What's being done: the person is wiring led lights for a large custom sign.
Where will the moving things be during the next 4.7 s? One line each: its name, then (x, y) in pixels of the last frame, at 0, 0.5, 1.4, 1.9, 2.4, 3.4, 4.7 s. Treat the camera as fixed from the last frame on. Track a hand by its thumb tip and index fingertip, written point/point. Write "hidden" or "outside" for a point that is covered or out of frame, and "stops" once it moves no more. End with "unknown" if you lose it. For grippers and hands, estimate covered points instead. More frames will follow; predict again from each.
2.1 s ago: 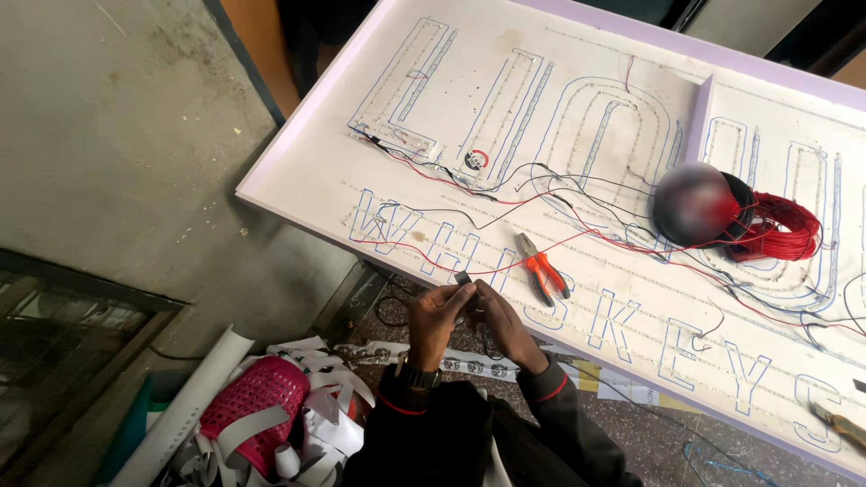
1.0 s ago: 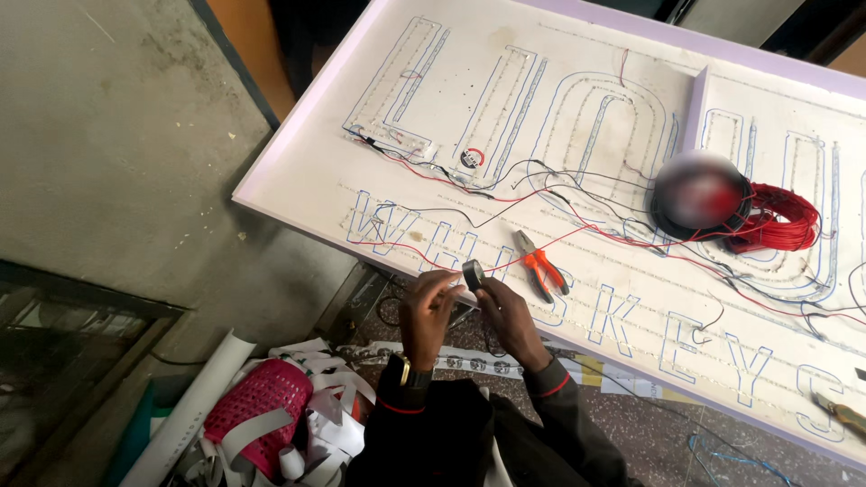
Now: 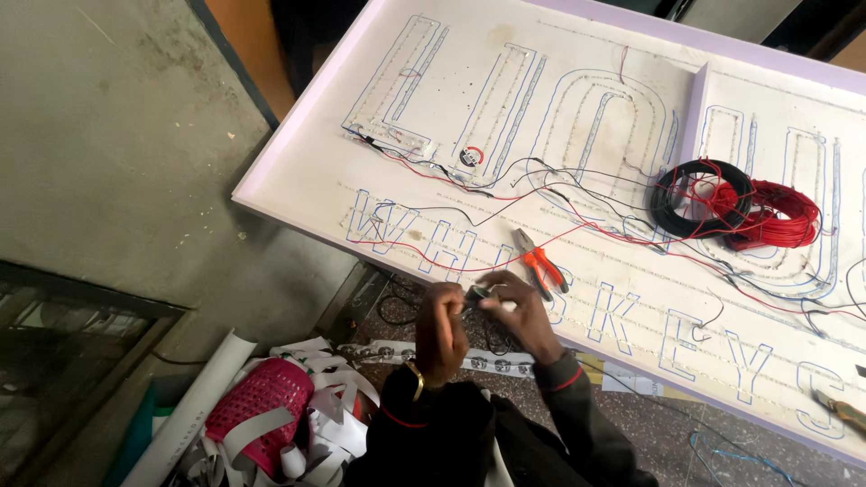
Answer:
roll of black electrical tape: (480, 294) (497, 338) (567, 362) (761, 363) (732, 333) (693, 296) (668, 292)
orange-handled pliers: (536, 260) (536, 260) (536, 260) (536, 254) (546, 292) stops
left hand: (451, 303)/(462, 304) (422, 325)/(432, 310) (271, 213)/(254, 204) (553, 272)/(553, 277) (504, 243)/(504, 217) (487, 219)/(477, 221) (648, 306)/(593, 260)
right hand: (475, 303)/(493, 313) (507, 361)/(503, 355) (551, 373)/(542, 362) (731, 350)/(767, 386) (725, 321)/(742, 354) (695, 283)/(703, 313) (661, 277)/(677, 302)

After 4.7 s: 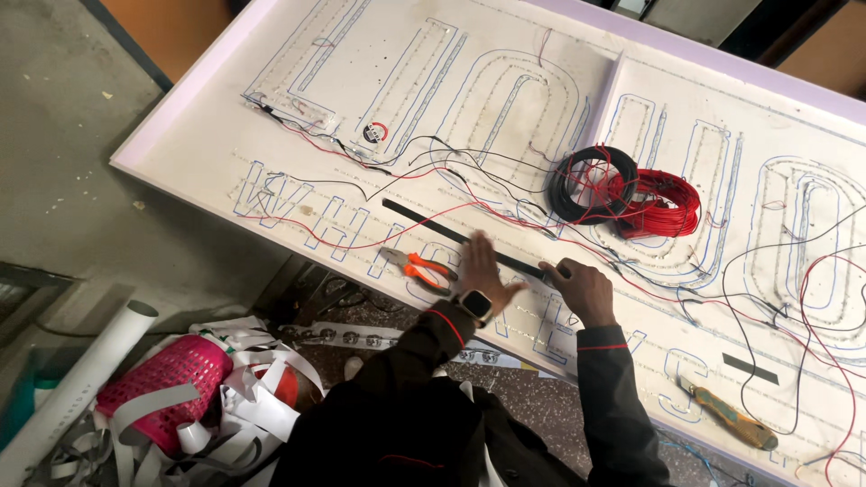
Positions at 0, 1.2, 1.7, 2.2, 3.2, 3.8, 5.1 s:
yellow utility knife: (731, 415) (777, 385) (528, 313) (437, 241) (466, 267) (474, 278) (501, 273)
left hand: (533, 286)/(488, 240) (428, 241)/(423, 206) (426, 238)/(424, 210) (423, 241)/(429, 215) (441, 265)/(450, 235) (445, 268)/(454, 243) (404, 229)/(405, 232)
right hand: (541, 257)/(560, 283) (764, 383)/(779, 385) (515, 305)/(519, 303) (428, 243)/(443, 226) (460, 272)/(476, 253) (469, 283)/(479, 262) (499, 282)/(496, 287)

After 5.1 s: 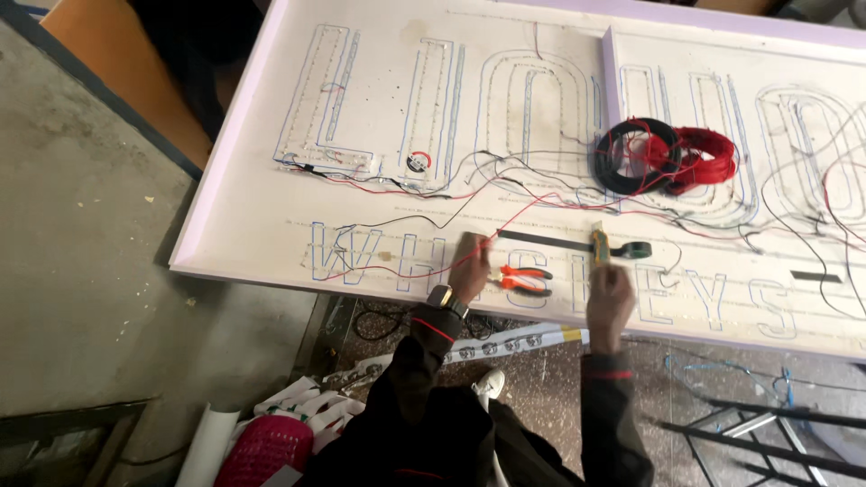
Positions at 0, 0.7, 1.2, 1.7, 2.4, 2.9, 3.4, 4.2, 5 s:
short piece of black tape: (482, 241) (431, 285) (379, 303) (376, 285) (375, 246) (367, 244) (372, 247) (366, 252) (360, 230)
left hand: (488, 242)/(486, 245) (412, 278)/(435, 281) (350, 288)/(381, 280) (373, 279)/(377, 274) (361, 229)/(363, 231) (351, 228)/(351, 229) (351, 228)/(359, 224) (346, 229)/(355, 228) (350, 230)/(353, 232)
right hand: (601, 265)/(596, 270) (428, 284)/(432, 283) (384, 317)/(385, 314) (371, 290)/(374, 281) (366, 238)/(367, 245) (357, 232)/(361, 230) (362, 235)/(365, 231) (359, 240)/(362, 247) (374, 242)/(364, 219)

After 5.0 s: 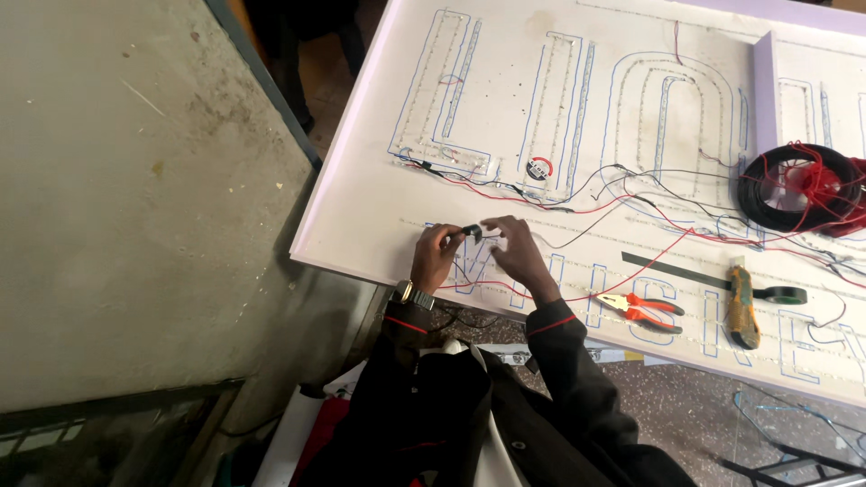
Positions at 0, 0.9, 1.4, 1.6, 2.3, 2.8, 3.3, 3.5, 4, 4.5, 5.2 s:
thin black wire: (553, 246) (563, 258) (563, 266) (563, 262) (561, 241) (561, 245) (563, 249) (562, 255) (552, 230) (554, 231) (559, 243)
right hand: (488, 247)/(479, 221) (476, 229)/(471, 230) (475, 229)/(473, 235) (475, 226)/(473, 232) (475, 235)/(465, 229) (479, 214)/(475, 220) (473, 222)/(476, 227) (473, 220)/(477, 224) (484, 236)/(473, 211) (468, 232)/(465, 229) (475, 215)/(476, 214)

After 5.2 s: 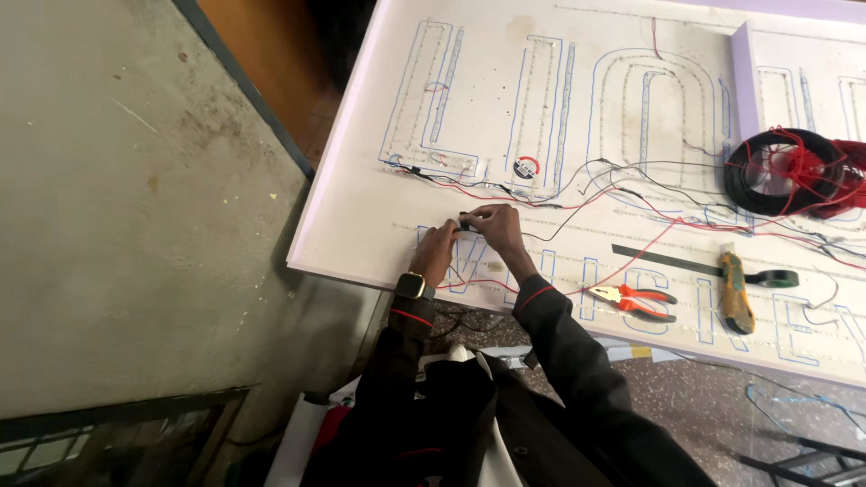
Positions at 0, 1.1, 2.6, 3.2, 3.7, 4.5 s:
thin black wire: (547, 239) (536, 226) (539, 235) (546, 231) (547, 237) (543, 242)
right hand: (464, 216)/(465, 215) (451, 237)/(453, 229) (468, 233)/(450, 212) (467, 210)/(472, 219) (465, 220)/(467, 224) (460, 229)/(466, 231)

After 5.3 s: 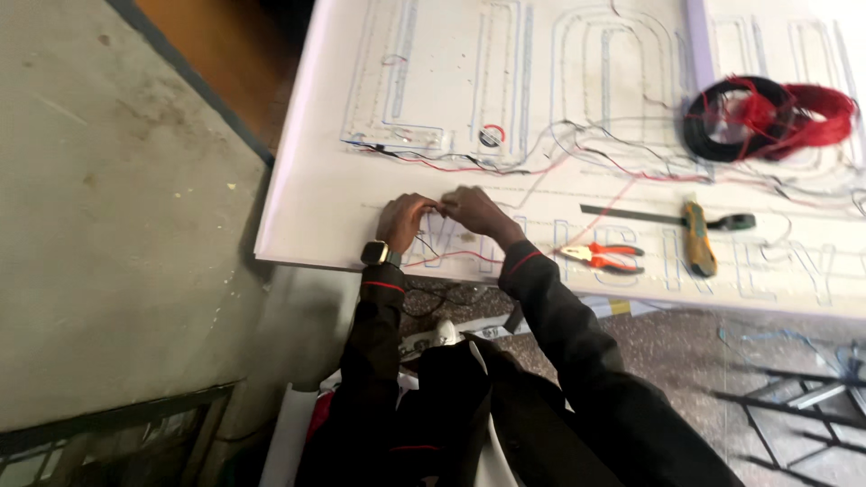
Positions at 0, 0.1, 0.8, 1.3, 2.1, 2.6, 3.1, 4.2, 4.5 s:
short piece of black tape: (604, 211) (604, 211) (601, 205) (571, 222) (510, 257) (477, 263) (478, 276) (476, 306) (458, 317)
left hand: (431, 207)/(437, 204) (427, 207)/(436, 197) (397, 214)/(401, 201) (392, 210)/(400, 204) (455, 229)/(462, 219) (479, 263)/(474, 259) (476, 281)/(470, 276) (471, 309)/(472, 307) (459, 315)/(455, 307)
right hand: (438, 207)/(442, 212) (456, 206)/(462, 195) (594, 205)/(599, 207) (592, 199)/(595, 197) (525, 247)/(526, 246) (475, 267)/(482, 255) (481, 284)/(479, 276) (472, 305)/(470, 301) (504, 282)/(495, 282)

